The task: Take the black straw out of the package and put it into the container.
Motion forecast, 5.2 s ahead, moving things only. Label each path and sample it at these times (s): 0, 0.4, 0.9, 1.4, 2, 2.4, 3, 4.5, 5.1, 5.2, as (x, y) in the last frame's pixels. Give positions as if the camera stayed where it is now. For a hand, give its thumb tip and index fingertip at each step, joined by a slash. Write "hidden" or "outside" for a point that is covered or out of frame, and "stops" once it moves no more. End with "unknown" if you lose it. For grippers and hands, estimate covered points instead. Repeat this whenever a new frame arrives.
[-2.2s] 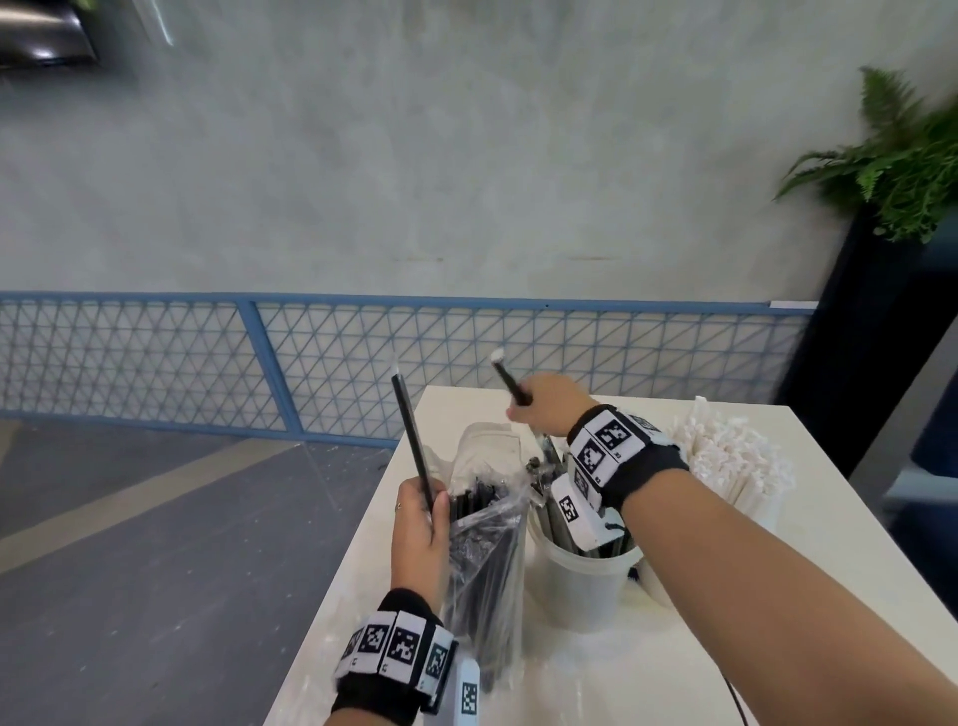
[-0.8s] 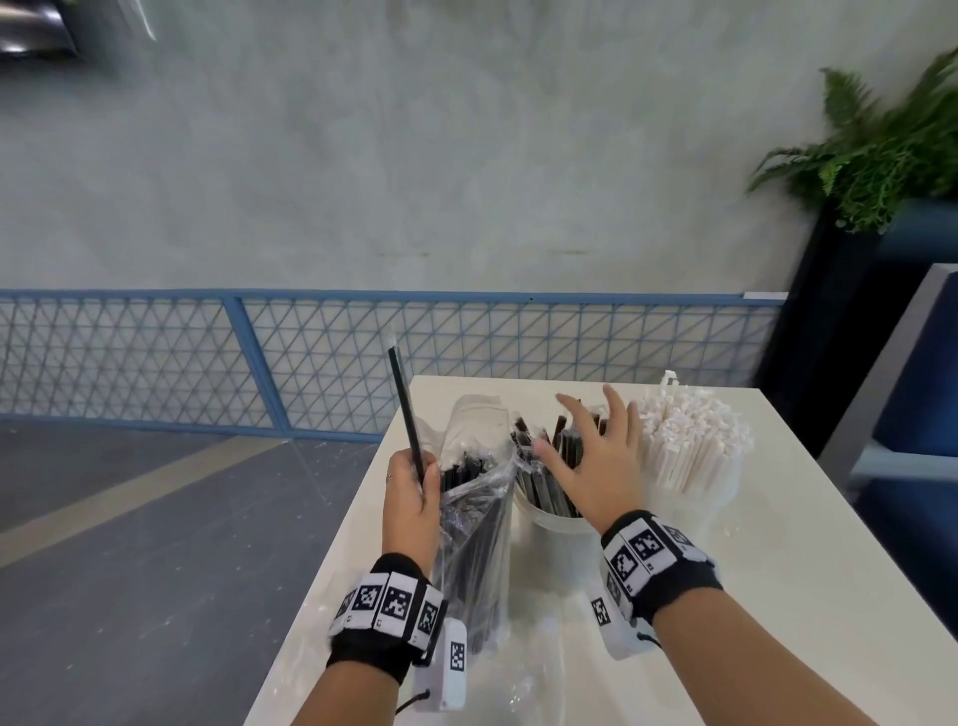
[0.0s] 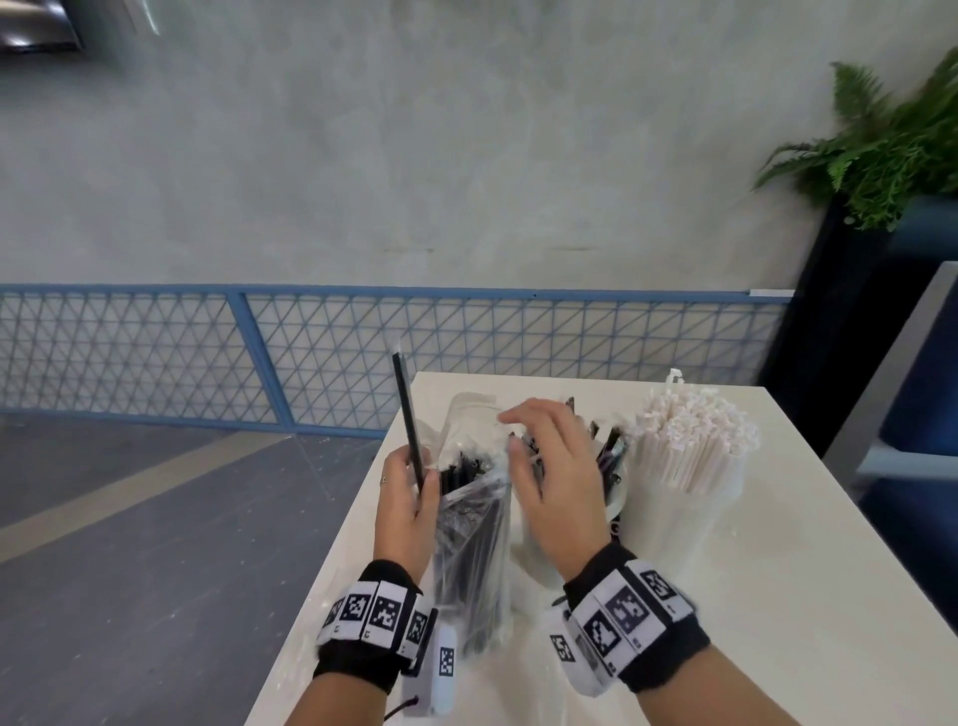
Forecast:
clear plastic straw bag: (473, 531) (465, 563) (463, 557) (450, 535) (456, 526) (449, 525) (462, 553) (462, 539) (472, 554) (475, 554)
single black straw: (409, 419) (453, 453) (472, 468) (469, 474) hidden hidden hidden hidden hidden hidden
thick bundle of black straws: hidden hidden hidden hidden hidden hidden hidden (503, 486) (552, 430) (573, 423)
left hand: (433, 471)/(429, 452) (454, 501)/(445, 459) (437, 480)/(437, 453) (383, 448)/(398, 461) (482, 566)/(465, 504) (480, 563)/(463, 508) (483, 573)/(468, 513) (484, 553)/(479, 507) (487, 550)/(478, 515) (475, 548)/(472, 522)
right hand: (513, 436)/(502, 414) (439, 461)/(441, 446) (450, 475)/(455, 472) (462, 487)/(475, 471) (491, 507)/(491, 468) (457, 508)/(443, 483) (457, 530)/(464, 484) (466, 505)/(521, 451) (530, 408)/(554, 393) (555, 393)/(577, 384)

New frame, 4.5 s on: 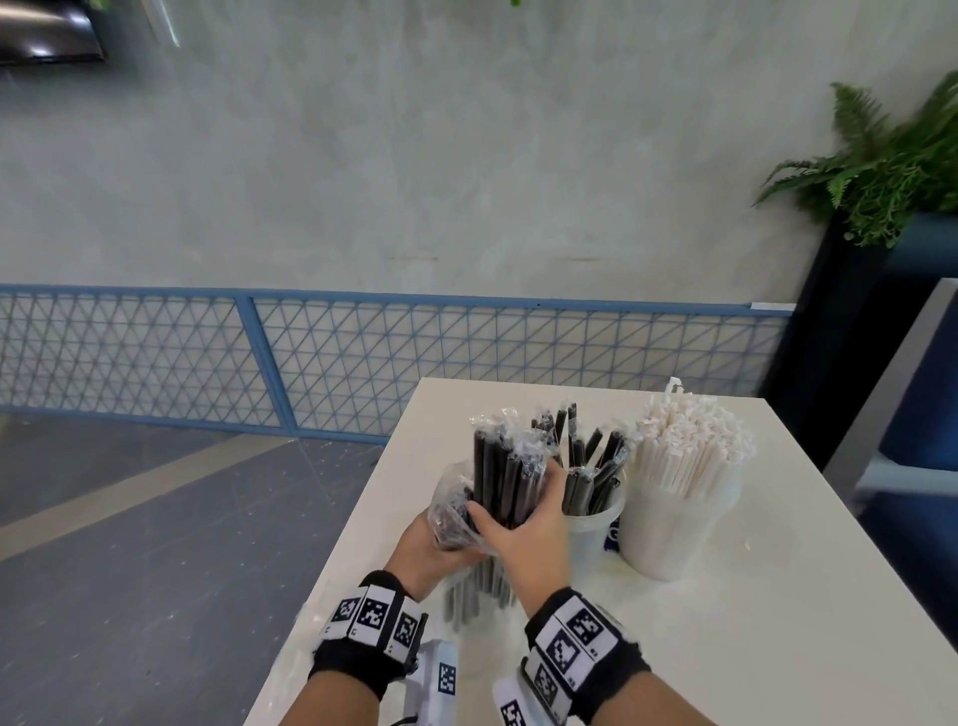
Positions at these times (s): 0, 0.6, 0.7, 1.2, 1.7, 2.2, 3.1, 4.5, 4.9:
clear plastic straw bag: (464, 539) (474, 554) (476, 554) (467, 534) (463, 529) (469, 523) (461, 534) (482, 530) (451, 512)
thick bundle of black straws: (506, 486) (554, 433) (574, 426) (604, 399) (577, 445) (543, 444) hidden hidden hidden
smaller bundle of black straws: hidden (469, 576) (470, 573) (463, 556) (464, 544) (470, 546) (463, 549) (542, 446) (607, 382)
left hand: (485, 553)/(481, 508) (488, 550)/(480, 516) (477, 548)/(474, 523) (463, 522)/(461, 509) (473, 511)/(461, 491) (469, 515)/(467, 493) (474, 531)/(466, 509) (501, 553)/(485, 522) (445, 500)/(443, 502)
right hand: (469, 504)/(524, 453) (533, 411)/(557, 398) (557, 397)/(579, 389) (577, 382)/(603, 365) (548, 442)/(569, 438) (517, 400)/(546, 327) (477, 469)/(471, 459) (519, 418)/(525, 418) (582, 344)/(596, 336)

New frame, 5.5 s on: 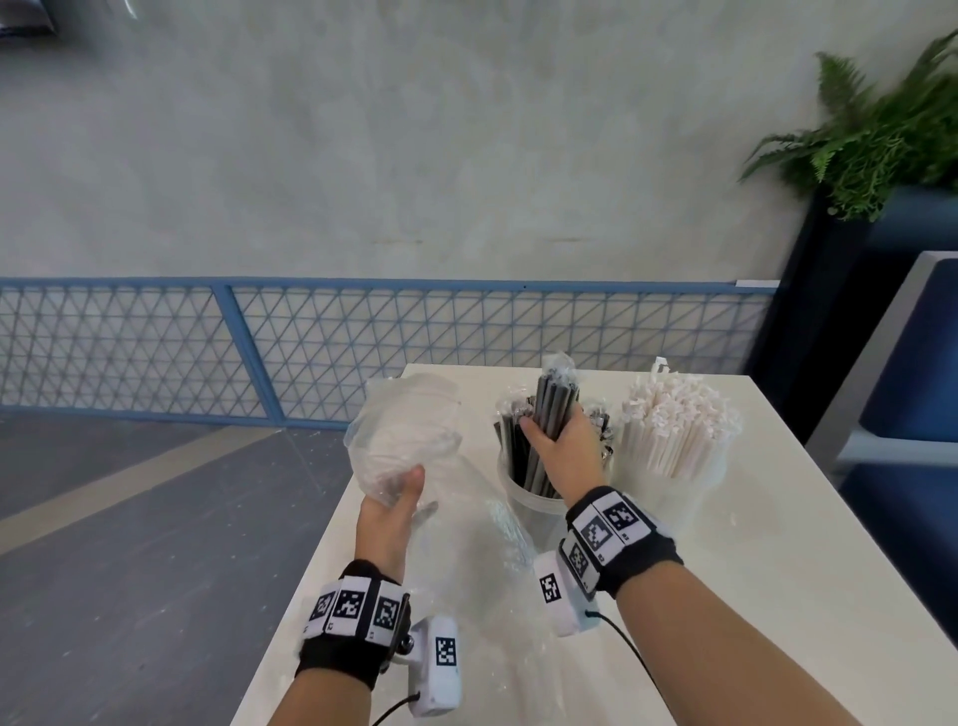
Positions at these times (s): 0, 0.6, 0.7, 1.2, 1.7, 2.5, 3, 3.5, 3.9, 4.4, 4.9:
clear plastic straw bag: (431, 486) (434, 490) (430, 498) (432, 522) (439, 548) (477, 597) (466, 592) (469, 597) (459, 622) (410, 652) (465, 677)
smaller bundle of black straws: (549, 427) (535, 438) (528, 438) hidden hidden hidden hidden hidden hidden hidden hidden
left hand: (421, 466)/(425, 477) (406, 484)/(421, 490) (397, 476)/(414, 499) (364, 515)/(403, 510) (383, 519)/(333, 522) (358, 547)/(370, 579) (362, 540)/(361, 562) (364, 546)/(364, 568) (372, 570)/(391, 548) (490, 646)/(488, 568) (471, 716)/(447, 611)
right hand: (521, 412)/(539, 398) (522, 419)/(532, 395) (518, 425)/(549, 378) (548, 555)/(555, 546) (519, 567)/(519, 558) (557, 568)/(574, 580) (558, 582)/(553, 578) (566, 587)/(580, 552) (518, 623)/(524, 594) (498, 693)/(515, 606) outside/(537, 627)

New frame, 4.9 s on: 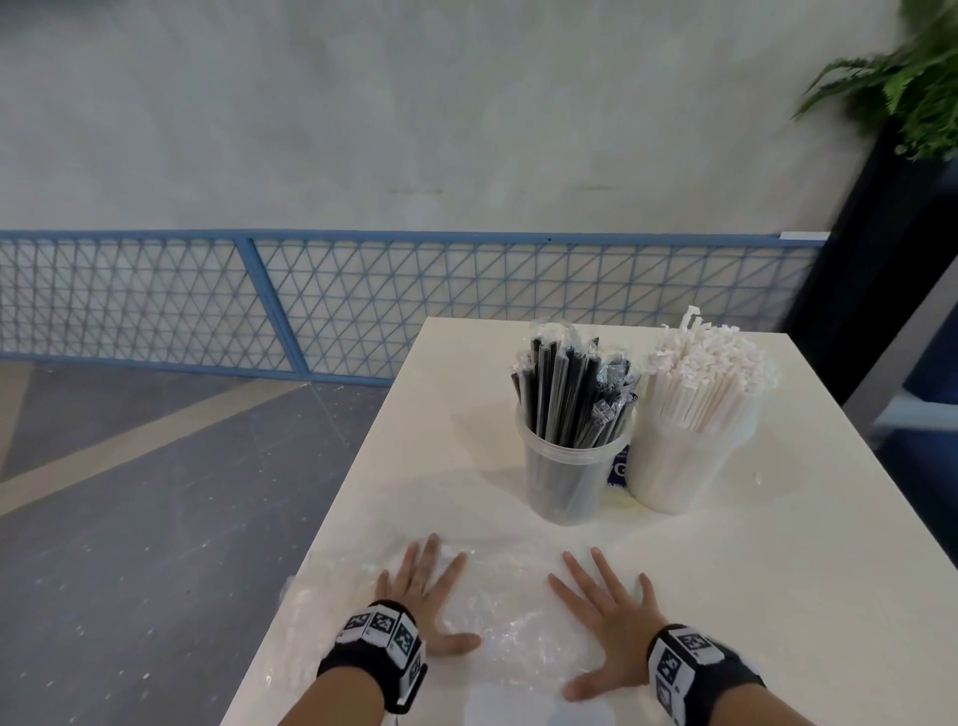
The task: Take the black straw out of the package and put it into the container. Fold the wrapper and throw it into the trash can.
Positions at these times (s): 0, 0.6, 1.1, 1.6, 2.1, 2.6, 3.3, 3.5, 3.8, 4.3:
clear plastic straw bag: (479, 614) (513, 584) (513, 584) (513, 584) (513, 584) (513, 584) (513, 584) (513, 584) (513, 584) (489, 596)
left hand: (484, 649)/(463, 554) (538, 477)/(488, 409) (571, 435)/(533, 382) (592, 386)/(562, 293) (568, 371)/(579, 326) (585, 430)/(549, 327) (578, 409)/(548, 333) (573, 434)/(537, 343) (582, 409)/(554, 334) (470, 547)/(457, 490)
right hand: (562, 707)/(551, 572) (581, 502)/(619, 448) (564, 413)/(633, 339) (580, 359)/(605, 307) (589, 388)/(579, 346) (561, 400)/(595, 324) (580, 379)/(611, 321) (567, 416)/(629, 341) (584, 367)/(603, 319) (526, 466)/(517, 458)

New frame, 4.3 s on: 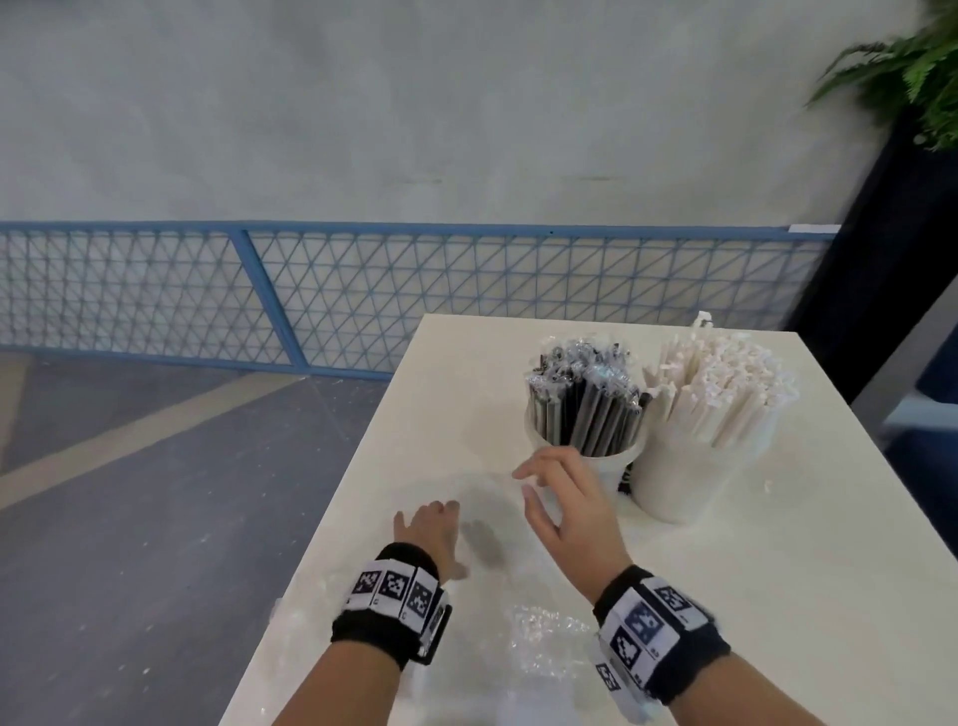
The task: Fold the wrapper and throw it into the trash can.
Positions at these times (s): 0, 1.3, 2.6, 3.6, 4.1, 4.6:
clear plastic straw bag: (486, 614) (443, 455) (483, 532) (532, 605) (609, 623) hidden
left hand: (467, 561)/(454, 499) (422, 505)/(414, 503) (423, 535)/(435, 515) (504, 586)/(479, 529) (590, 620)/(571, 591) unknown
right hand: (526, 484)/(516, 475) (495, 525)/(513, 481) (516, 510)/(511, 505) (558, 604)/(571, 571) (647, 651)/(657, 595) unknown

